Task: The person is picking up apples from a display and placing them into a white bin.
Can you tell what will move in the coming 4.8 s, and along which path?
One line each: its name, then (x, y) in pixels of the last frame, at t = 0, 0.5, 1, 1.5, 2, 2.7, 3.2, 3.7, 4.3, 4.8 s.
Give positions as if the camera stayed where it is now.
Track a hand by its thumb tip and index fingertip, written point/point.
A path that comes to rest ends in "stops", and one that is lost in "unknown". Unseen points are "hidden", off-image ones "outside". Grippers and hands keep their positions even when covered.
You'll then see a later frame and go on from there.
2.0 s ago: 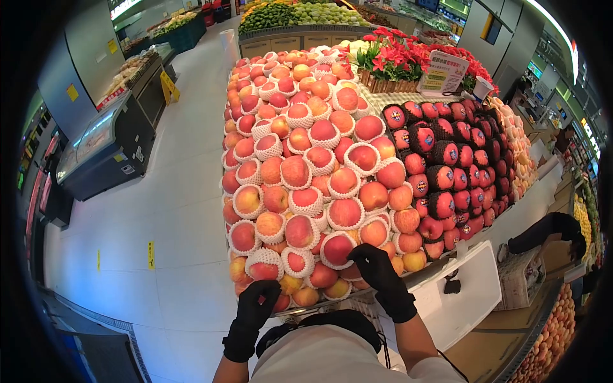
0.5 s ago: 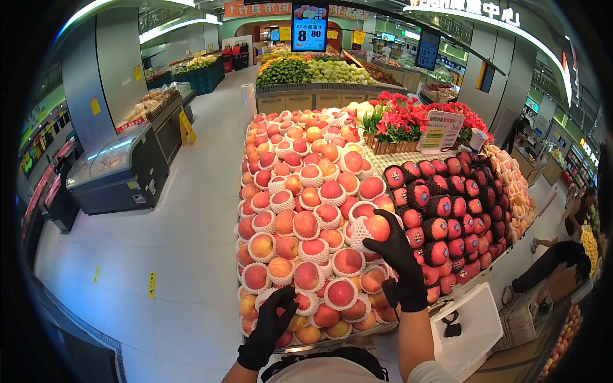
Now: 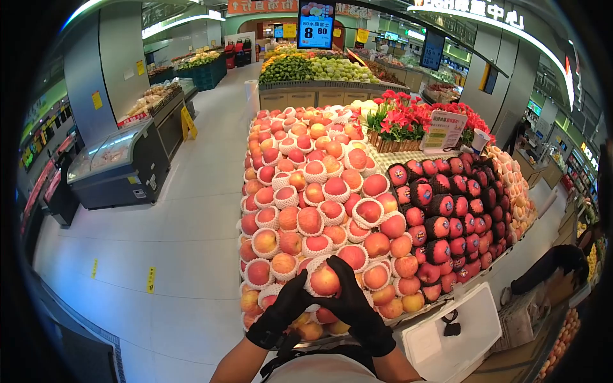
red apple: (325, 281) (321, 272) (328, 276) (301, 286) (297, 290) (336, 308) (407, 328) (458, 327) (473, 329) (429, 332)
white foam net sleeve: (312, 271) (305, 270) (313, 277) (282, 281) (259, 291) (268, 300) (308, 306) (362, 310) (397, 317) (384, 323)
left hand: (306, 275)/(316, 269) (310, 287)/(296, 255) (317, 297)/(304, 265) (281, 286)/(289, 276) (243, 289)/(261, 285) (254, 295)/(270, 293) (305, 310)/(312, 300) (363, 314)/(366, 307) (402, 319)/(399, 310) (389, 321)/(387, 315)
right hand: (315, 299)/(330, 262) (326, 289)/(327, 266) (325, 289)/(334, 264) (299, 301)/(311, 273) (286, 313)/(290, 299) (324, 313)/(333, 305) (387, 334)/(401, 320) (464, 331)/(454, 319) (460, 337)/(475, 321) (424, 338)/(430, 333)

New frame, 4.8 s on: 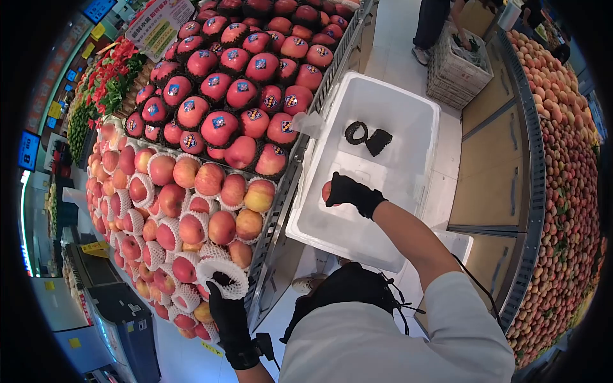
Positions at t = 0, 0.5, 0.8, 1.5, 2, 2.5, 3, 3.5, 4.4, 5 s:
red apple: (329, 192) (324, 218) (322, 220) (322, 216) stops
white foam net sleeve: (222, 278) (222, 284) (224, 286) (233, 272) (260, 252) (306, 246) (372, 126) hidden hidden hidden
left hand: (208, 284)/(217, 267) (208, 291)/(216, 277) (209, 292)/(216, 279) (220, 278)/(227, 265) (245, 253)/(259, 241) (300, 247)/(305, 236) (257, 266)/(260, 253) (238, 286)/(242, 271) (220, 310)/(231, 298) (215, 322)/(223, 310)
right hand: (330, 205)/(335, 188) (332, 228)/(327, 215) (328, 227)/(323, 214) (325, 216)/(324, 208) (330, 189)/(328, 188) (315, 237)/(312, 227) (381, 127)/(395, 117) (386, 134)/(387, 131) (340, 181)/(354, 186) (309, 190)/(328, 195)

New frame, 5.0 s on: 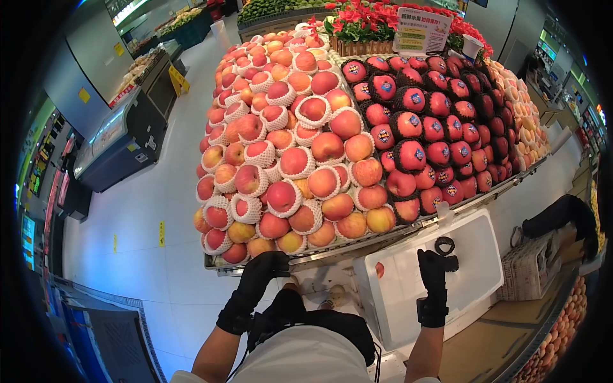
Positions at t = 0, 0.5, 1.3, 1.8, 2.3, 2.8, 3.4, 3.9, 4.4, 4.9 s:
red apple: (249, 126) (249, 126) (249, 126) (249, 126) (249, 126) (249, 126) (245, 127) (242, 124) (238, 164) (251, 164)
white foam net sleeve: (251, 140) (251, 140) (251, 140) (251, 140) (251, 140) (251, 140) (241, 134) (231, 131) (226, 160) (235, 162)
left hand: (270, 257)/(282, 255) (238, 237)/(256, 237) (183, 219)/(197, 221) (174, 206)/(188, 208) (172, 207)/(188, 210) (171, 215)/(184, 214) (165, 221)/(180, 218) (179, 189)/(188, 183) (222, 170)/(231, 158) (226, 171)/(230, 155)
right hand: (419, 253)/(424, 267) (395, 253)/(398, 250) (309, 227)/(314, 217) (263, 208)/(272, 174) (256, 184)/(261, 139) (238, 150)/(236, 109) (240, 140)/(238, 115) (224, 141)/(233, 103) (215, 183)/(226, 137) (231, 182)/(242, 150)

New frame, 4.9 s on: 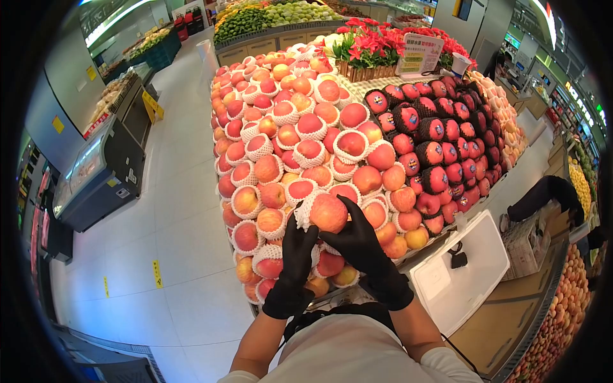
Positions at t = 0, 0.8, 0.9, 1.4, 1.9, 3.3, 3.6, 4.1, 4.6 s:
red apple: (329, 214) (324, 214) (319, 215) (330, 224) (317, 217) (330, 214) (332, 206) (316, 207) (293, 205)
white foam net sleeve: (306, 212) (305, 208) (303, 203) (321, 199) (339, 200) (358, 192) (363, 198) stops
left hand: (315, 227)/(305, 206) (316, 227)/(313, 210) (311, 228)/(309, 209) (324, 247)/(301, 197) (325, 229)/(307, 203) (336, 234)/(318, 200) (335, 228)/(312, 200) (327, 216)/(311, 199) (308, 222)/(313, 210)
right hand: (324, 237)/(334, 203) (323, 236)/(337, 200) (322, 241)/(335, 200) (337, 238)/(333, 202) (330, 230)/(347, 194) (359, 207)/(348, 195) (344, 226)/(340, 203) (369, 206)/(358, 197) (367, 205)/(356, 196)

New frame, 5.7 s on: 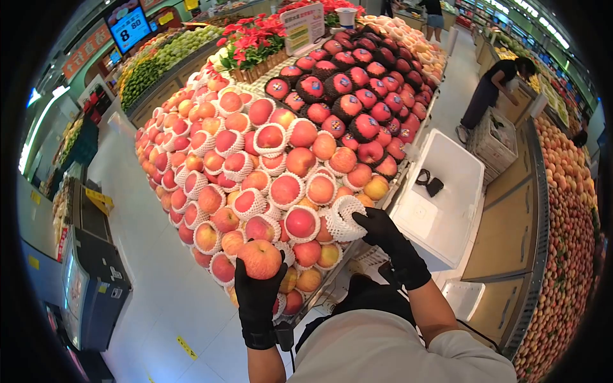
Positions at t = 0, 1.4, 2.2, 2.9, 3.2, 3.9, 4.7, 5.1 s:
red apple: (260, 259) (362, 218) (412, 207) (428, 197) (427, 213) (406, 241) stops
white foam net sleeve: (346, 218) (443, 185) (437, 187) stops
left hand: (285, 266)/(259, 250) (386, 223)/(361, 208) (427, 216)/(408, 189) (393, 219)/(384, 207) (397, 222)/(389, 214) (379, 245)/(370, 236) stops
right hand: (354, 212)/(350, 219) (458, 181)/(455, 187) (430, 194)/(413, 196) (433, 190)/(428, 194) (432, 208)/(429, 210) (410, 240)/(411, 242) (415, 235)/(416, 234) (417, 227)/(417, 228)

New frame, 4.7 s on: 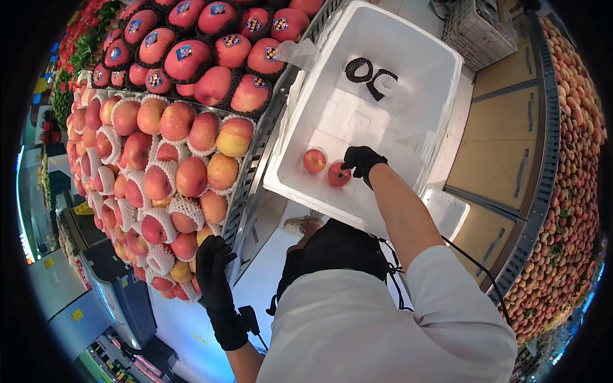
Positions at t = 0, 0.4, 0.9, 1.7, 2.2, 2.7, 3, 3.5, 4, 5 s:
left hand: (218, 255)/(215, 239) (211, 258)/(207, 243) (183, 260)/(187, 245) (165, 293)/(182, 291) (158, 298)/(174, 298) (144, 313)/(156, 312) (143, 311)/(153, 309) (142, 310)/(151, 305) (148, 317)/(151, 308) (164, 244)/(127, 233)
right hand: (346, 167)/(348, 165) (345, 157)/(347, 159) (341, 133)/(339, 132) (324, 118)/(339, 128) (284, 138)/(302, 151) (241, 195)/(256, 204) (222, 222)/(240, 228) (184, 208)/(202, 215) (151, 221)/(156, 214) (167, 218)/(160, 205)

